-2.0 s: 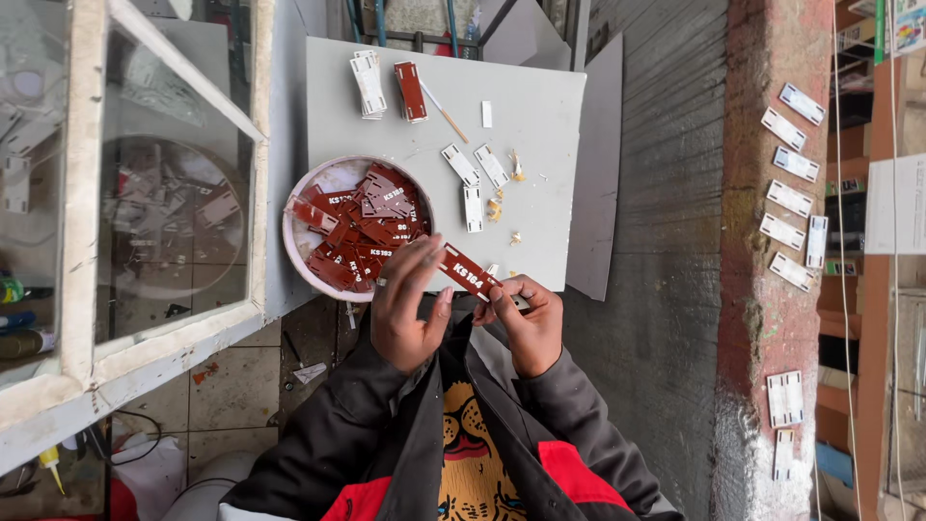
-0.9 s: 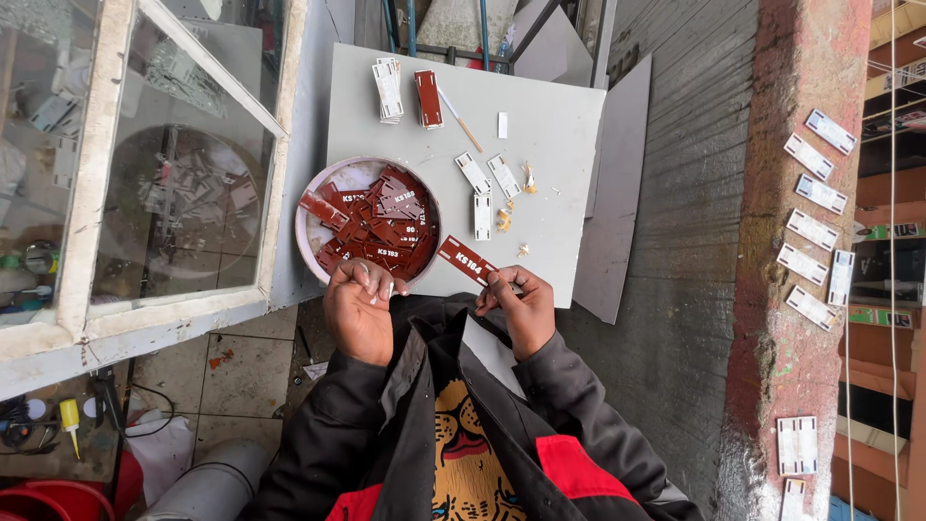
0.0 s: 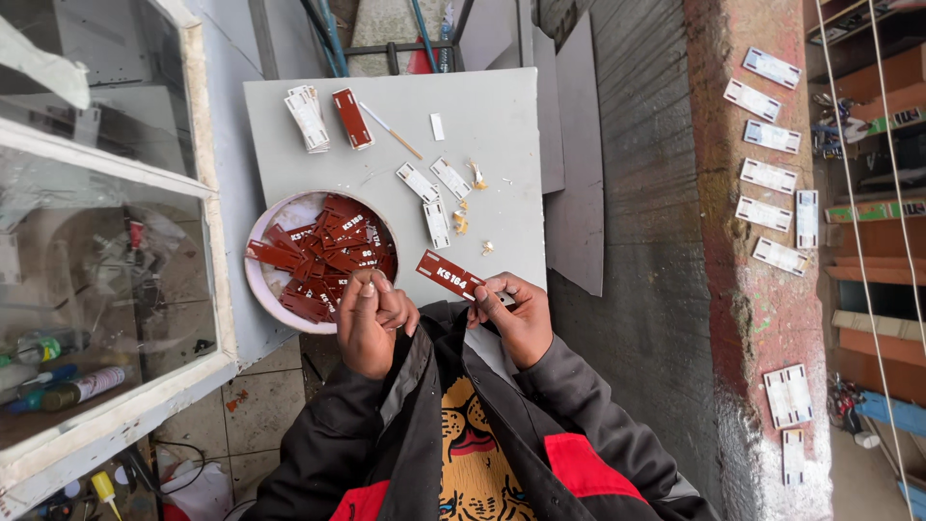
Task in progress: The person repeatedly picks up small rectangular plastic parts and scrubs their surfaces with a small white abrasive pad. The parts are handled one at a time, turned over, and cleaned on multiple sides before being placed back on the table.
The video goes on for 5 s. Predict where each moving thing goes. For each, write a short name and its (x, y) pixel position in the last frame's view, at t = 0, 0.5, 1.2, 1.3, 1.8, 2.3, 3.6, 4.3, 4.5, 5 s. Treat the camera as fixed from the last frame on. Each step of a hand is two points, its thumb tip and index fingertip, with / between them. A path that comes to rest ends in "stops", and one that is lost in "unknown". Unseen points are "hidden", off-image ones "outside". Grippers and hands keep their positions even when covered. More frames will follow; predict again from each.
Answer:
red plastic tag marked KS 164: (451, 276) (441, 296) (371, 298) (321, 270) stops
red plastic tag with white masking paper: (435, 224) (435, 224) (435, 224) (435, 224) (435, 224) (437, 231) (409, 294) (407, 325) (409, 332) (406, 338)
small metal blade: hidden hidden hidden hidden hidden hidden (479, 280) (471, 308) (473, 323) (473, 332)
left hand: (376, 292)/(374, 298) (364, 332)/(385, 350) (309, 323)/(332, 349) (311, 322)/(334, 348) (288, 336)/(314, 357) (331, 313)/(352, 336) (411, 295)/(405, 278) (422, 322)/(396, 314) (429, 333)/(401, 327) (425, 333)/(422, 324)
right hand: (476, 286)/(477, 301) (469, 295)/(468, 313) (410, 295)/(411, 299) (411, 276)/(403, 278) (426, 249)/(455, 230) (433, 248)/(457, 238) (472, 294)/(469, 261) (471, 315)/(465, 306) (477, 328)/(475, 318) (475, 342)/(469, 317)

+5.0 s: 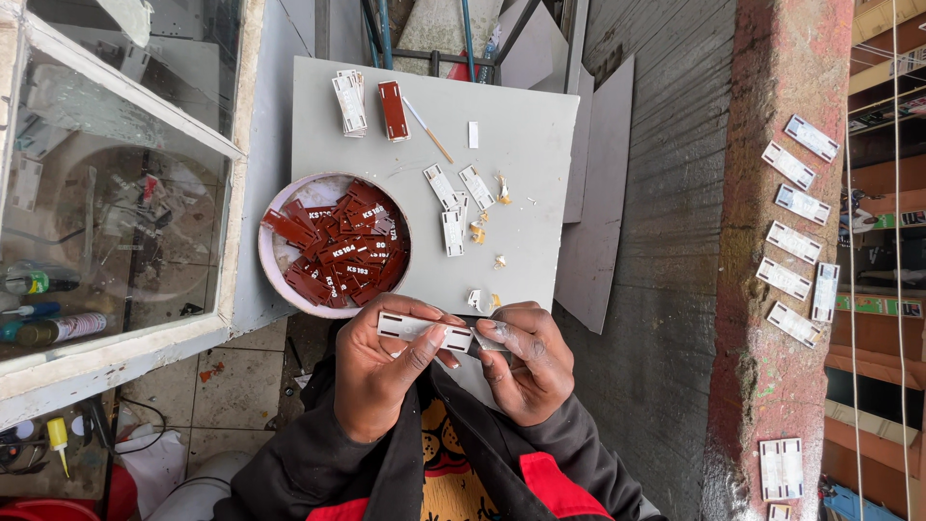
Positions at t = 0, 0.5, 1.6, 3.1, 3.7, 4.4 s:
red plastic tag with white masking paper: (424, 333) (411, 334) (426, 316) (415, 306) stops
small metal blade: (489, 340) (481, 345) (478, 300) hidden hidden hidden
left hand: (442, 332)/(438, 323) (425, 326)/(410, 327) (441, 318)/(432, 313) (434, 308)/(424, 302) (433, 303)/(420, 299) (432, 298)/(420, 295)
right hand: (489, 351)/(488, 324) (477, 357)/(478, 331) (480, 293)/(476, 280) (472, 311)/(471, 308) (467, 305)/(467, 301) (467, 298)/(464, 297)

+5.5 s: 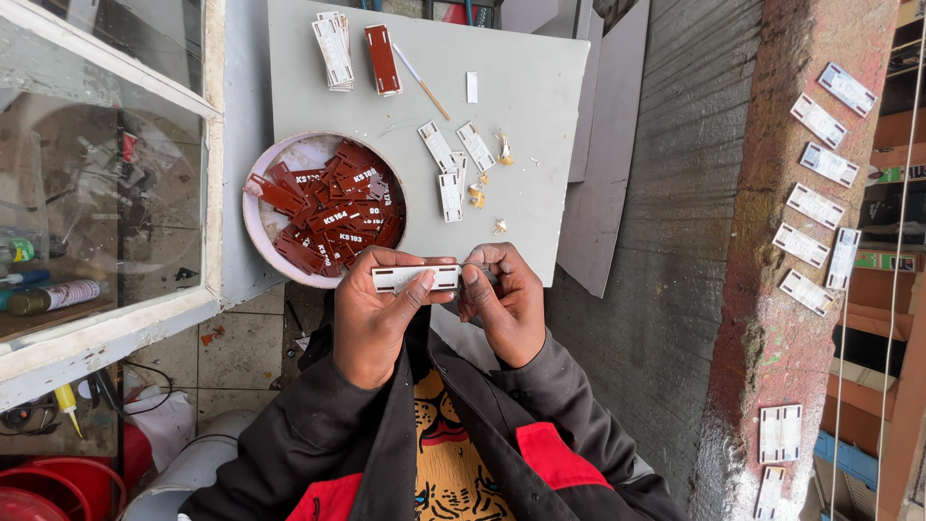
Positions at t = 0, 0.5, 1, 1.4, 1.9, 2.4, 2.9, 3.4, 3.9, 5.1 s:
red plastic tag with white masking paper: (415, 279) (415, 278) (414, 279) (415, 279) (415, 280) (419, 280) (415, 274) (434, 283) (446, 277) (443, 285)
right hand: (470, 269)/(468, 266) (469, 268)/(466, 266) (469, 269)/(465, 267) (466, 269)/(463, 269) (465, 270)/(466, 274) (453, 286)/(469, 288) (471, 282)/(486, 274) (465, 276)/(472, 278) (475, 279)/(482, 281) (503, 293)/(495, 283)

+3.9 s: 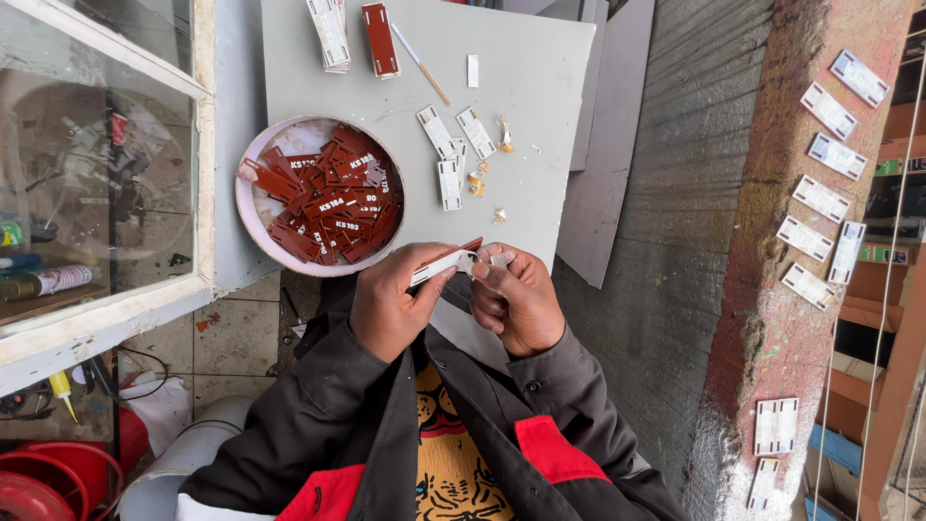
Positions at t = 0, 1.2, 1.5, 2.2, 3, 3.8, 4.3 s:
red plastic tag with white masking paper: (444, 263) (442, 272) (446, 250) (439, 254) (417, 243) (430, 262) (425, 267)
small metal blade: hidden hidden (517, 248) (529, 245) (544, 242) hidden hidden
left hand: (451, 263)/(452, 245) (452, 275)/(457, 262) (446, 271)/(442, 273) (443, 261)/(450, 283) (411, 248)/(426, 260) (430, 265)/(434, 290) (424, 269)/(433, 287)
right hand: (475, 266)/(481, 268) (503, 281)/(495, 270) (499, 247)/(501, 245) (468, 260)/(470, 256) (521, 220)/(535, 213) (504, 256)/(511, 241) (469, 268)/(462, 261)

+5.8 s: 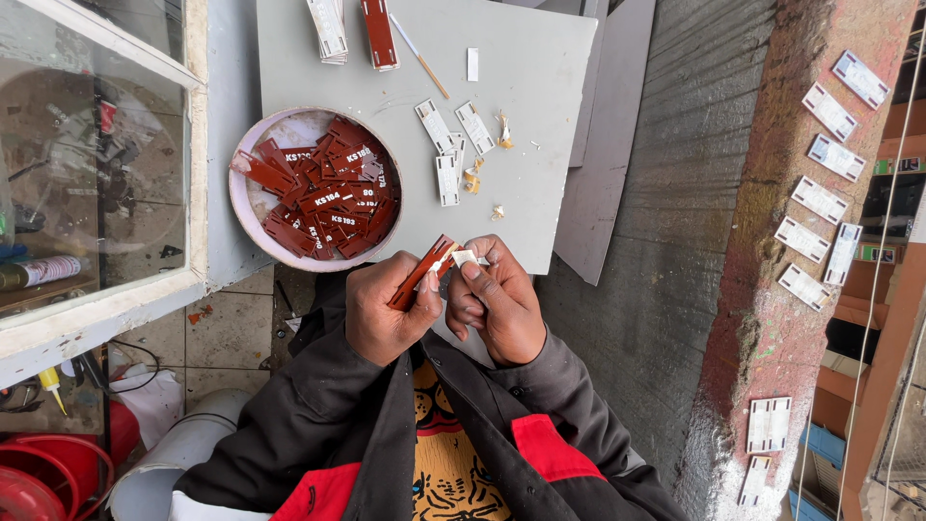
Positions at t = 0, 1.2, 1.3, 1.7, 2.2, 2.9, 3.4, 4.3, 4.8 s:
red plastic tag with white masking paper: (422, 272) (424, 270) (424, 272) (427, 276) (430, 276) (447, 269) (438, 273) (439, 269) (438, 252)
small metal blade: hidden (488, 245) (484, 248) hidden hidden hidden (495, 272) (503, 257) (508, 248)
left hand: (428, 272)/(427, 288) (434, 268)/(431, 285) (433, 269)/(431, 288) (434, 275)/(434, 291) (439, 274)/(436, 291) (452, 274)/(448, 288) (442, 271)/(437, 285) (445, 271)/(433, 283) (428, 265)/(451, 280)
right hand: (471, 268)/(465, 259) (477, 266)/(458, 248) (476, 265)/(454, 245) (474, 267)/(462, 249) (465, 260)/(462, 260) (484, 263)/(483, 258) (478, 245)/(477, 237) (485, 257)/(489, 261) (504, 259)/(496, 240)

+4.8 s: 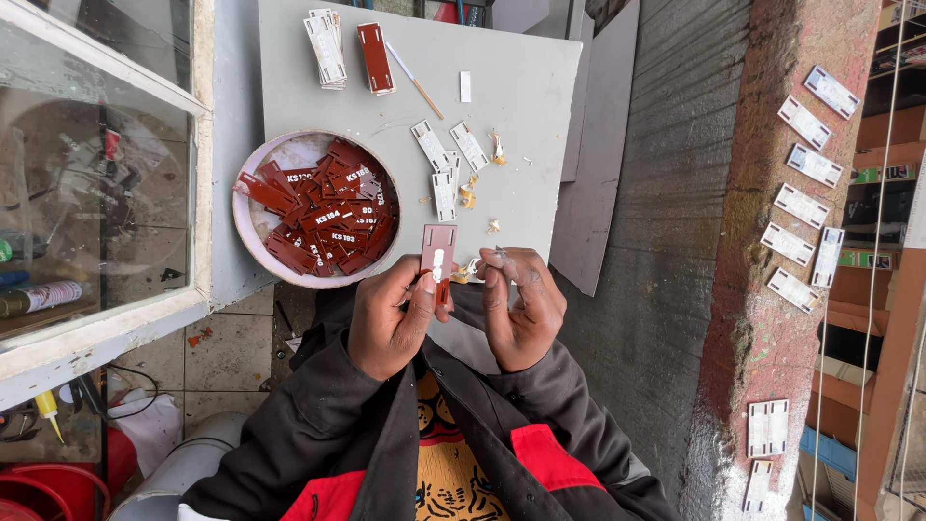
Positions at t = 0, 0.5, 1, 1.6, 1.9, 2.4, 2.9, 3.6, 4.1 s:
red plastic tag with white masking paper: (435, 263) (443, 271) (449, 275) (449, 281) (448, 281) (447, 278) (452, 266) (447, 258) (427, 263)
small metal blade: (502, 258) (479, 280) (470, 283) (468, 286) (465, 285) (462, 286) (491, 277) (491, 283) (488, 262)
left hand: (426, 276)/(449, 291) (427, 284)/(443, 303) (429, 291)/(442, 305) (431, 294)/(447, 301) (432, 295)/(446, 299) (430, 296)/(443, 299) (443, 282)/(457, 265) (442, 276)/(450, 251) (424, 274)/(450, 274)
right hand: (498, 268)/(490, 250) (481, 289)/(484, 271) (469, 294)/(477, 276) (467, 298)/(481, 278) (465, 297)/(481, 279) (463, 297)/(476, 279) (450, 272)/(463, 267) (464, 274)/(469, 282) (496, 275)/(507, 241)

